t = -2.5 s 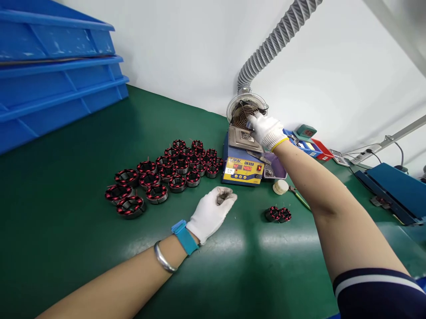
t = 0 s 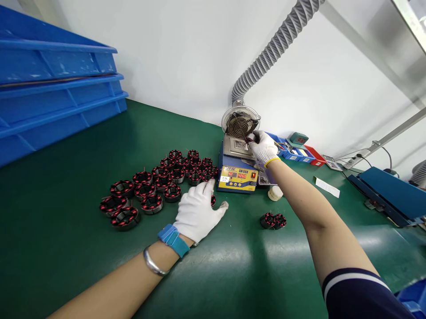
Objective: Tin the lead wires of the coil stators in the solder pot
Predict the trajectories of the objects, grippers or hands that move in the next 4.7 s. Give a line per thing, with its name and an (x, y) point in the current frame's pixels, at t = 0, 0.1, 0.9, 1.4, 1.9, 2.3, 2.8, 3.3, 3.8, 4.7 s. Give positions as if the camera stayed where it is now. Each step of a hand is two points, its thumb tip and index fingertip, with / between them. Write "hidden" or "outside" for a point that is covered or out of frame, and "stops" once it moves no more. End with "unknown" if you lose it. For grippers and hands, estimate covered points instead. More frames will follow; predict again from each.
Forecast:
red and black coil stator: (251, 139) (252, 139) (274, 187) (290, 223) stops
red and black coil stator: (212, 201) (212, 201) (214, 206) (225, 214) (236, 214) (241, 212) (243, 210) (254, 184) (248, 132) hidden
left hand: (224, 201)/(212, 180) (222, 202)/(210, 181) (223, 207)/(210, 201) (233, 219)/(226, 201) (228, 221)/(226, 210) (228, 211)/(221, 224) (230, 217)/(225, 227) (220, 204)/(223, 214) (233, 207)/(228, 216) (227, 200)/(221, 187)

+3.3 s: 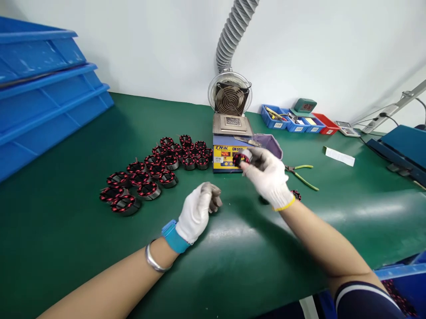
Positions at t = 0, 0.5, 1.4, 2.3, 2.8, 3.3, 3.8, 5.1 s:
red and black coil stator: (241, 159) (236, 102) hidden (233, 107) (231, 112) (231, 113) (298, 159) (304, 198)
red and black coil stator: hidden hidden hidden hidden hidden hidden (216, 185) (228, 187)
left hand: (207, 183)/(217, 194) (225, 186)/(224, 195) (219, 179)/(214, 167) (213, 178)/(201, 161) (221, 184)/(217, 167) (214, 180)/(207, 168) (218, 189)/(219, 177) (228, 198)/(225, 197)
right hand: (241, 161)/(244, 150) (236, 109)/(238, 101) unknown

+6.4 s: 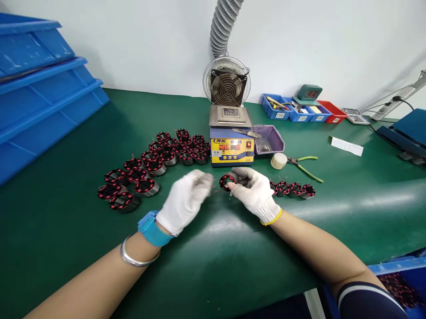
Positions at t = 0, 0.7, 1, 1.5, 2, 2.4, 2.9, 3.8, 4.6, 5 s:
red and black coil stator: (228, 182) (234, 87) (224, 88) (223, 81) (189, 153) (220, 86) (222, 92) (187, 157) (191, 151) (226, 99)
left hand: (211, 180)/(209, 187) (224, 188)/(226, 188) (226, 186)/(227, 188) (225, 182)/(225, 177) (209, 171)/(211, 166) (205, 167)/(193, 151) (206, 170)/(196, 154) (201, 168)/(190, 146) (193, 167)/(197, 164) (205, 166)/(194, 147)
right hand: (226, 184)/(231, 172) (237, 97)/(239, 90) (229, 105)/(229, 92) (226, 96)/(228, 87) (196, 157)/(198, 146) (227, 101)/(226, 86) (232, 103)/(228, 92) (191, 154)/(197, 157) (202, 156)/(199, 142) (229, 109)/(230, 93)

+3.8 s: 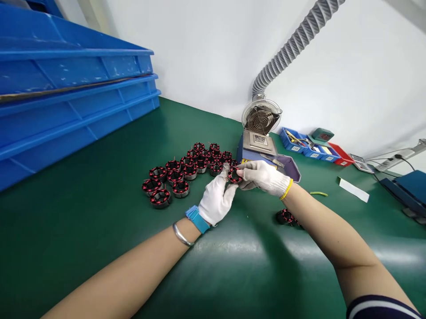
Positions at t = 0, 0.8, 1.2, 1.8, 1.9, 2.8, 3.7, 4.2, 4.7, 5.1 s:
red and black coil stator: (235, 175) (239, 170) (267, 134) (268, 136) (267, 136) (279, 135) (313, 192) (339, 235) stops
red and black coil stator: hidden hidden hidden (232, 175) (232, 175) (235, 193) (245, 209) (248, 209) (248, 208) (253, 205)
left hand: (234, 184)/(229, 164) (229, 182)/(231, 180) (234, 182)/(228, 164) (235, 185)/(232, 170) (237, 185)/(233, 171) (242, 197)/(236, 193) (247, 217)/(246, 183) (250, 217)/(252, 202) (250, 215)/(250, 190) (251, 214)/(248, 217)
right hand: (234, 172)/(234, 174) (240, 175)/(239, 162) (264, 141)/(267, 128) (265, 141)/(267, 131) (266, 140)/(267, 130) (276, 138)/(277, 133) (307, 224)/(303, 210) (255, 209)/(247, 205) (251, 215)/(252, 196) (257, 211)/(258, 194)

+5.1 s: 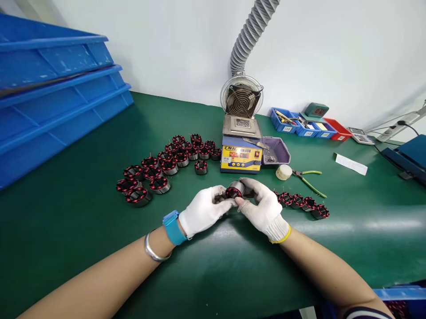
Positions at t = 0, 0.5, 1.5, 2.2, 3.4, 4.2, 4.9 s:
red and black coil stator: (234, 191) (241, 186) (243, 186) (251, 101) (218, 145) (256, 112) (252, 117)
left hand: (232, 201)/(229, 204) (220, 181)/(222, 190) (236, 201)/(230, 199) (238, 207)/(238, 206) (224, 181)/(215, 164) (212, 170)/(200, 156) (217, 175)/(212, 166)
right hand: (237, 198)/(240, 179) (241, 194)/(245, 176) (243, 191)/(243, 177) (251, 110)/(253, 99) (217, 147)/(221, 132) (253, 117)/(255, 112) (251, 121)/(253, 120)

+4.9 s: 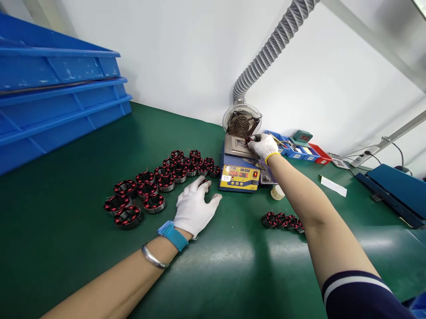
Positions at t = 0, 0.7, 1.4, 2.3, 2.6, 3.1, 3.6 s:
red and black coil stator: (252, 140) (254, 136) (253, 136) (326, 239) stops
red and black coil stator: (204, 186) (204, 185) (203, 186) (216, 210) (216, 214) (222, 215) (229, 215)
left hand: (216, 194)/(211, 184) (217, 194)/(211, 184) (216, 194)/(211, 184) (226, 214)/(219, 204) (229, 224)/(221, 192) (227, 224)/(227, 208) (228, 223)/(229, 210)
right hand: (250, 143)/(251, 142) (253, 139)/(255, 135) (252, 140)/(251, 136) (326, 235)/(324, 234) (262, 244)/(257, 226) (228, 225)/(227, 210) (234, 223)/(238, 204)

